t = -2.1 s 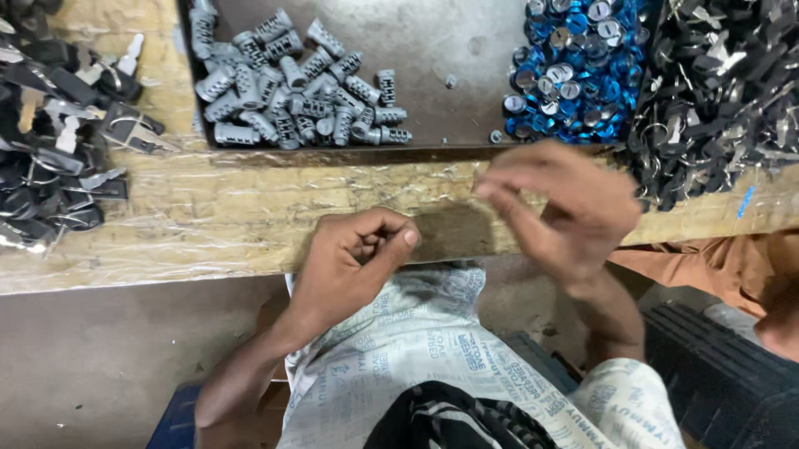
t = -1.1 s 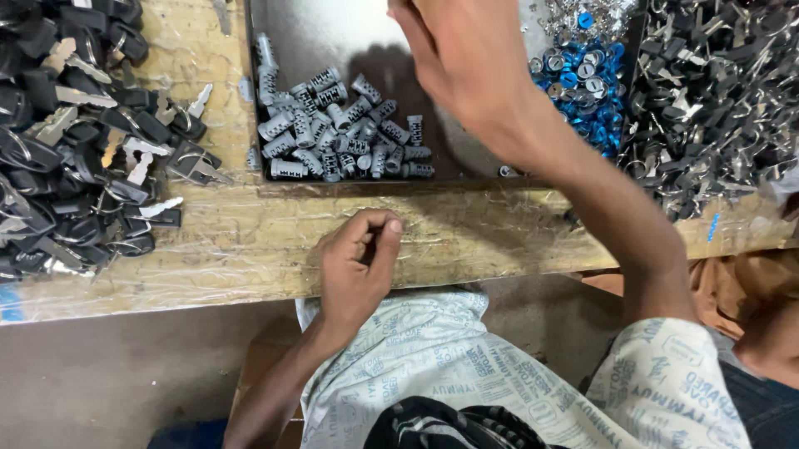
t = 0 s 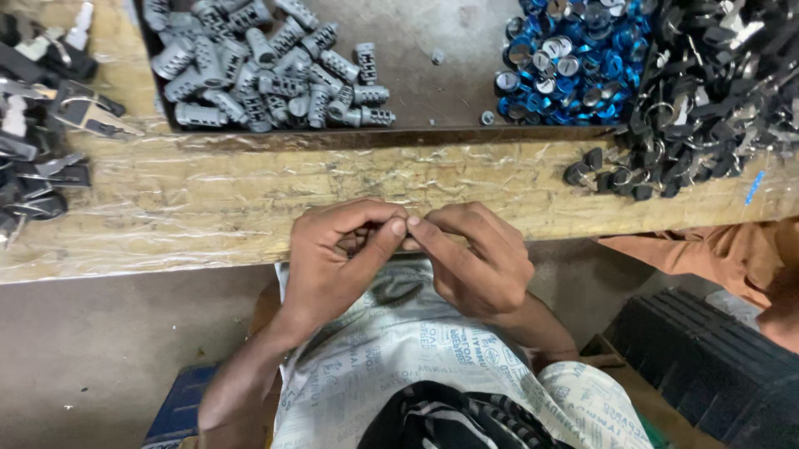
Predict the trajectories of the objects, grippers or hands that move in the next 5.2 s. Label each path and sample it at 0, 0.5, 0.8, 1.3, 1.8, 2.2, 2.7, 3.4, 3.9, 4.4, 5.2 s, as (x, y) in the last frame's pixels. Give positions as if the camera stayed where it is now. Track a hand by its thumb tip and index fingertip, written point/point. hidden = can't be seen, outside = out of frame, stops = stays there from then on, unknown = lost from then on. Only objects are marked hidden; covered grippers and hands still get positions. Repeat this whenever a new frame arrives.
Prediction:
grey slotted lock cylinder: outside outside outside (396, 196) (402, 212) (394, 213) (396, 215) (365, 194) (387, 206) (383, 201) (396, 266)
blue metal lock cap: hidden hidden hidden hidden hidden hidden hidden hidden hidden (467, 16) (395, 264)
tiny metal lock part: (407, 222) (396, 218) (389, 215) (377, 210) hidden hidden hidden hidden hidden hidden hidden
left hand: (401, 225)/(409, 222) (367, 200)/(373, 205) (378, 198)/(381, 205) (359, 200)/(377, 215) (380, 209)/(377, 219) (371, 205)/(366, 211) (376, 211)/(369, 215) (357, 193)/(357, 183) (385, 202)/(386, 190) (378, 200)/(378, 189) (379, 263)/(385, 235)
right hand: (428, 227)/(417, 212) outside outside (412, 202)/(412, 179) (411, 220)/(412, 197) (397, 227)/(400, 201) (396, 231)/(405, 203) (374, 246)/(382, 208) (503, 22)/outside (468, 34)/(477, 1) (398, 301)/(418, 256)

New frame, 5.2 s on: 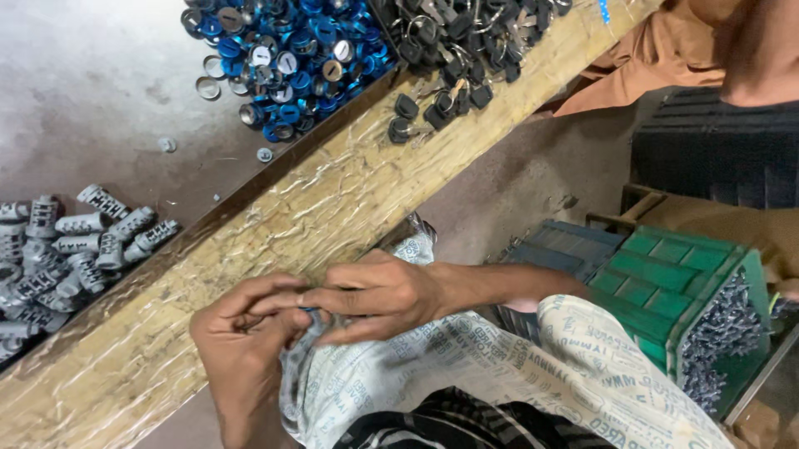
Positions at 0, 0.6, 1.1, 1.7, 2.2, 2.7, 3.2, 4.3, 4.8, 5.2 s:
grey slotted lock cylinder: (303, 313) (240, 284) (250, 288) (241, 283) (246, 279) (253, 279) (253, 280) (257, 272) (239, 283) (246, 289)
blue metal lock cap: (308, 308) (250, 281) (261, 283) (251, 280) (257, 274) (264, 275) (265, 275) (268, 267) (250, 275) (257, 282)
bunch of black-headed keys with a blue-capped cylinder: hidden hidden hidden (532, 94) (441, 112) (479, 108) (513, 64) (493, 79) (324, 223) (328, 256)
left hand: (305, 310)/(294, 283) (252, 281)/(254, 271) (264, 275)/(260, 272) (249, 270)/(252, 267) (258, 268)/(258, 262) (268, 269)/(264, 260) (268, 267)/(263, 261) (271, 260)/(266, 252) (264, 266)/(259, 255) (271, 282)/(268, 259)
right hand: (325, 342)/(303, 299) (473, 127)/(464, 114) (544, 31)/(563, 21) (535, 117)/(553, 95) (452, 156)/(459, 128) (513, 106)/(519, 78) (537, 43)/(537, 33) (521, 75)/(534, 63) (337, 225)/(312, 194) (323, 233)/(307, 224)

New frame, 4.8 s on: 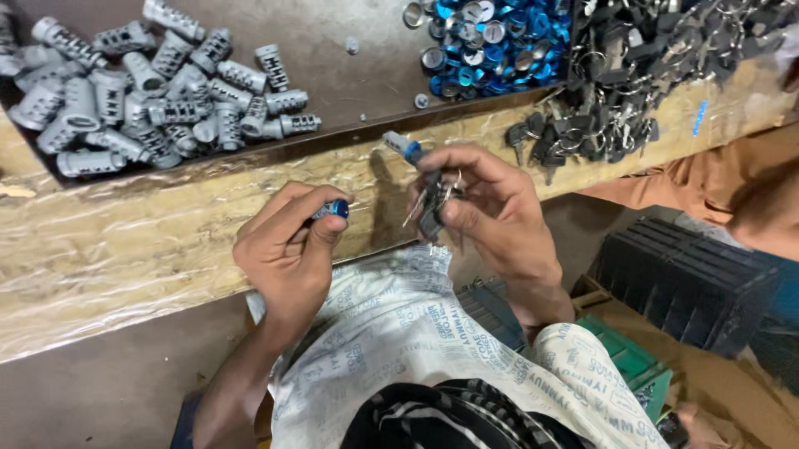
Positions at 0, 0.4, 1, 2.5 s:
grey slotted lock cylinder: (322, 211) (331, 220) (320, 223) (350, 172)
blue metal lock cap: (338, 208) (347, 219) (330, 222) (365, 167)
bunch of black-headed keys with a blue-capped cylinder: (431, 193) (400, 224) (369, 230) (391, 162)
left hand: (348, 206)/(341, 194) (355, 224)/(352, 201) (334, 220)/(331, 203) (295, 181)/(306, 169)
right hand: (451, 200)/(433, 162) (409, 201)/(396, 186) (374, 222)/(375, 197) outside

